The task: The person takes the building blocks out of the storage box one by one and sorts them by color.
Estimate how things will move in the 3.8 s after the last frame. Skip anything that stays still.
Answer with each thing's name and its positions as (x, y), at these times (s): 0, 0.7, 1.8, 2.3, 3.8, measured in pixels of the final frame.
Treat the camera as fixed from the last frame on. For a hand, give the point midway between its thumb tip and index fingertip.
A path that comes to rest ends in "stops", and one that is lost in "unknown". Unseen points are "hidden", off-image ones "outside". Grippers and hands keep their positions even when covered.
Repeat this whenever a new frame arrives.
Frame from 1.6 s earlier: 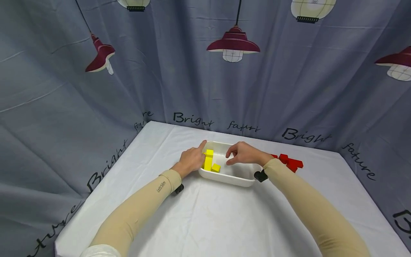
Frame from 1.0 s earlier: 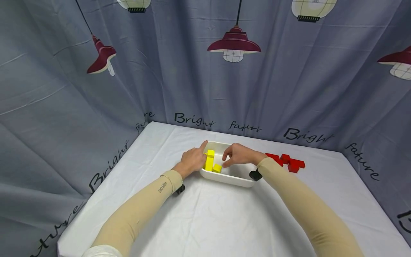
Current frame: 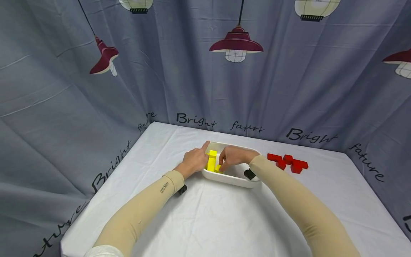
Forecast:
small yellow cube: (218, 168) (219, 169) (238, 159) (251, 158) (287, 168)
right hand: (225, 170) (227, 170) (245, 160) (259, 158) (293, 169)

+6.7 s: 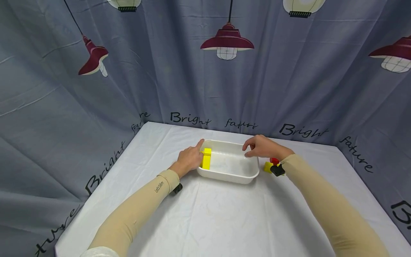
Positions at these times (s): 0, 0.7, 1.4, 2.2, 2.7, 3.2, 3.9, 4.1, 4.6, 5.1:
long yellow block: (206, 162) (206, 162) (206, 162) (206, 163) (209, 163) (209, 163) (211, 164) (213, 164) (219, 162) (230, 157)
right hand: (249, 154) (233, 155) (222, 158) (217, 162) (221, 162) (218, 160) (224, 163) (225, 163) (232, 161) (244, 157)

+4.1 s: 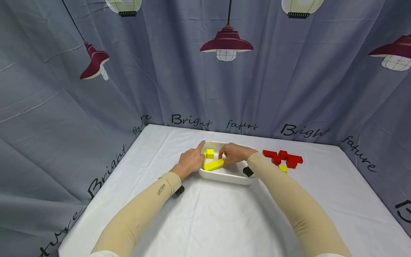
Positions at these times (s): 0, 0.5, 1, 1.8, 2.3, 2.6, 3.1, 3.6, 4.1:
long yellow block: (214, 165) (220, 163) (231, 158) (258, 157) (275, 160) (283, 163) (296, 168) (302, 172) (301, 175)
right hand: (227, 164) (233, 162) (245, 158) (272, 158) (287, 161) (295, 164) (308, 171) (316, 175) (314, 178)

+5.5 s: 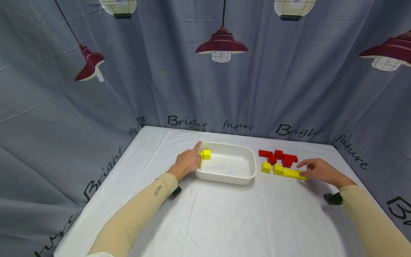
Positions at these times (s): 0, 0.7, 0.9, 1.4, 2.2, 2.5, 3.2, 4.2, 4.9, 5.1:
right hand: (302, 172) (282, 165) (276, 163) (257, 158) (234, 153) (229, 153) (219, 154) (214, 155) (217, 155) (220, 154)

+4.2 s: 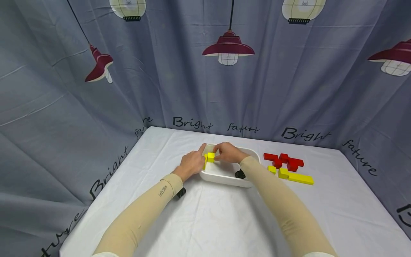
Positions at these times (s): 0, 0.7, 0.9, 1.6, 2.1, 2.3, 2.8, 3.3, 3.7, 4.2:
small yellow cube: (211, 157) (215, 157) (218, 156) (237, 154) (251, 158) (257, 160) (269, 166) (274, 174) (274, 178) (276, 182)
right hand: (219, 157) (222, 157) (225, 156) (245, 155) (260, 158) (266, 160) (279, 167) (284, 175) (284, 179) (285, 182)

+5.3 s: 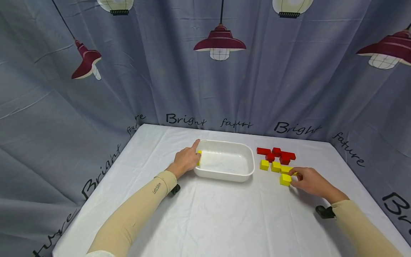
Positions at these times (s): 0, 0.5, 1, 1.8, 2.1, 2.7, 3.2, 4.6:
small yellow cube: (285, 180) (291, 179) stops
right hand: (294, 180) (300, 180) (303, 180) (283, 168) (271, 163) (248, 156) (232, 154) (210, 155)

